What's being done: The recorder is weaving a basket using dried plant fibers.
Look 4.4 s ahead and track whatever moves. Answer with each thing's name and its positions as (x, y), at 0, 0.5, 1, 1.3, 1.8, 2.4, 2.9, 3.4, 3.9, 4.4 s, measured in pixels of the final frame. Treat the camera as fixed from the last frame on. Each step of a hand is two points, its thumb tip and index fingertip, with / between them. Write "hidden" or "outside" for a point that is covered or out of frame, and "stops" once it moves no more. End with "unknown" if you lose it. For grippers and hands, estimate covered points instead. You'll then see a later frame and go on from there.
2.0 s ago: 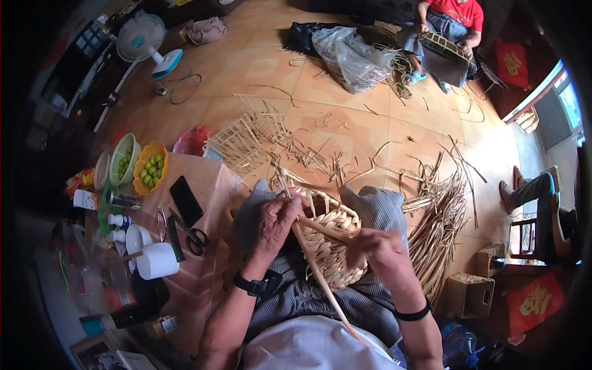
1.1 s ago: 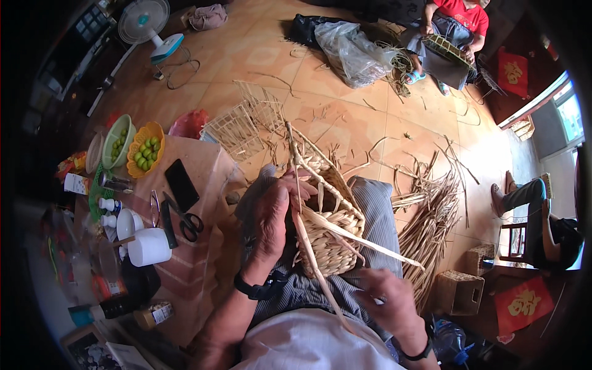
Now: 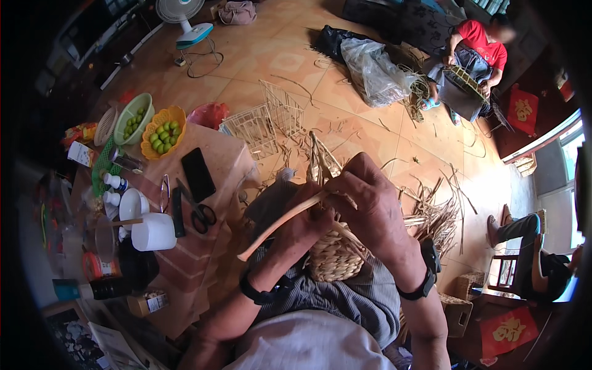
partly woven fiber basket: (333, 236) (330, 225) (335, 221) (331, 219) (332, 217) (329, 224) (329, 211) (324, 208) (328, 219) (333, 216)
dried plant fiber strand: (289, 216) (294, 204) (372, 193) (344, 188) (326, 192) (342, 215) (337, 229) (305, 277) (357, 251) (371, 246)
dried plant fiber strand: (352, 238) (357, 258) (358, 260) (351, 253) (352, 257) (402, 282) (385, 277) (339, 264) (350, 267) (326, 254)
left hand: (325, 211)/(326, 189) (316, 226)/(315, 213) (327, 229)/(323, 212) (333, 232)/(323, 212) (322, 223)/(321, 211) (323, 211)/(326, 206) (320, 215)/(321, 207) (305, 209)/(308, 209) (290, 199)/(291, 192) (300, 234)/(325, 219)
right hand: (332, 198)/(331, 185) (337, 211)/(329, 205) (394, 179)/(382, 182) (341, 203)/(344, 199) (327, 227)/(336, 226) (344, 231)/(352, 210) (321, 269)/(319, 258) (323, 264)/(330, 256) (398, 238)/(386, 234) (325, 278)/(315, 279)

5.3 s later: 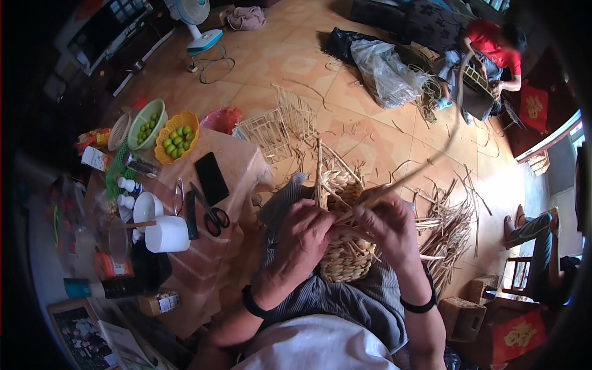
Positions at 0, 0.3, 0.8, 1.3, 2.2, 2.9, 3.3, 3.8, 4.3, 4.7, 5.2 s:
partly woven fiber basket: (344, 227) (345, 233) (342, 225) (344, 227) (346, 224) (345, 220) (345, 221) (344, 217) (344, 221) (345, 220) (342, 213)
dried plant fiber strand: (426, 256) (438, 244) (365, 236) (363, 237) (364, 236) (375, 238) (383, 241) (369, 241) (366, 245) (374, 251) (417, 271)
dried plant fiber strand: (421, 167) (362, 168) (276, 213) (283, 255) (325, 213) (362, 199) (407, 192) (365, 183) (324, 189) (335, 191) (352, 212)
left hand: (328, 231)/(336, 211) (326, 247)/(339, 222) (330, 237)/(336, 220) (319, 237)/(334, 223) (323, 236)/(336, 218) (323, 234)/(340, 216) (317, 241)/(336, 223) (334, 246)/(348, 228) (327, 247)/(342, 234) stops
right hand: (353, 216)/(356, 202) (347, 208)/(347, 198) (349, 214)/(339, 207) (342, 223)/(330, 213) (363, 171)/(354, 182) (389, 170)/(384, 178) (411, 189)/(414, 182) (372, 205)/(374, 201) (354, 223)/(346, 221) (351, 233)/(346, 229) (355, 242)/(359, 222)

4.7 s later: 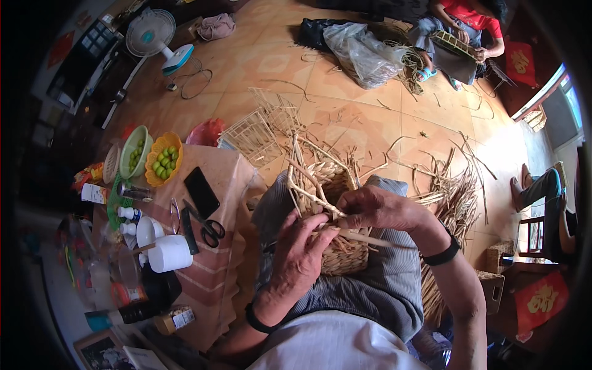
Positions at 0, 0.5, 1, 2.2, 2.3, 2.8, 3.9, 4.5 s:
dried plant fiber strand: (368, 240) (417, 255) (379, 250) (371, 253) (371, 253) (369, 257) hidden (363, 248)
dried plant fiber strand: (316, 185) (338, 204) (314, 264) (324, 277) (324, 277) (326, 277) (314, 279) (322, 276)
left hand: (321, 240)/(332, 229) (321, 241)/(333, 227) (320, 238)/(328, 228) (320, 237)/(333, 225) (321, 237)/(332, 226) (323, 240)/(332, 230) (317, 228)/(319, 209) (317, 228)/(323, 210)
right hand: (340, 225)/(336, 221) (347, 234)/(347, 212) (284, 344)/(283, 336) (343, 209)/(341, 208) (343, 212)/(340, 210) (342, 217)/(338, 213) (334, 222)/(338, 215) (341, 249)/(345, 241)

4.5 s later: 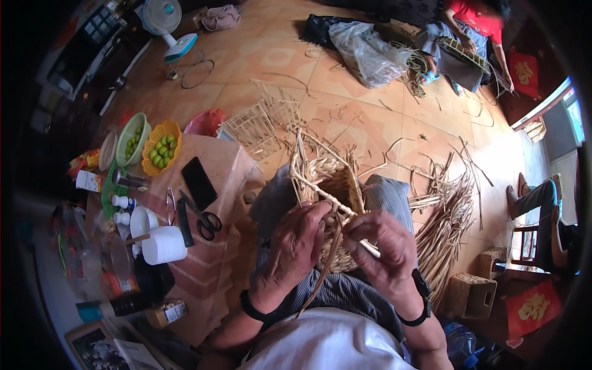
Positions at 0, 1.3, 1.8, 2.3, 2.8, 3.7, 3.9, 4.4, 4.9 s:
dried plant fiber strand: (367, 246) (375, 230) (359, 215) (359, 238) (361, 244) (348, 248) (342, 243) (346, 239) (352, 241)
dried plant fiber strand: (323, 273) (383, 260) (353, 271) (396, 275) (290, 260) (297, 270) (302, 275) (303, 275) (305, 280)
left hand: (319, 224)/(327, 206) (327, 209)/(326, 200) (324, 212)/(325, 199) (325, 214)/(325, 201) (335, 220)/(336, 211) (319, 208)/(322, 205) (323, 215)/(323, 207) (327, 220)/(328, 210) (325, 222)/(328, 212)
right hand: (345, 246)/(350, 239) (394, 239)/(392, 244) (357, 232)/(364, 213) (365, 225)/(368, 224) (346, 272)/(346, 265) (354, 245)/(354, 255) (346, 261)/(352, 270) (348, 213)/(362, 220) (336, 193)/(339, 203)

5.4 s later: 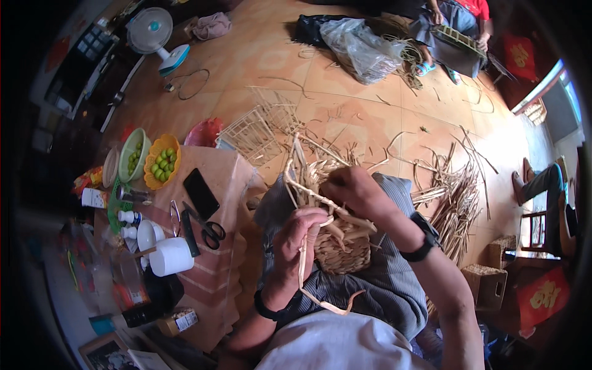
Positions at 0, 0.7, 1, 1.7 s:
dried plant fiber strand: (338, 233) (341, 198) (339, 194) (337, 200)
right hand: (324, 187)/(327, 191) (339, 173)/(343, 172) (342, 167)/(344, 164) (351, 201)/(346, 197)

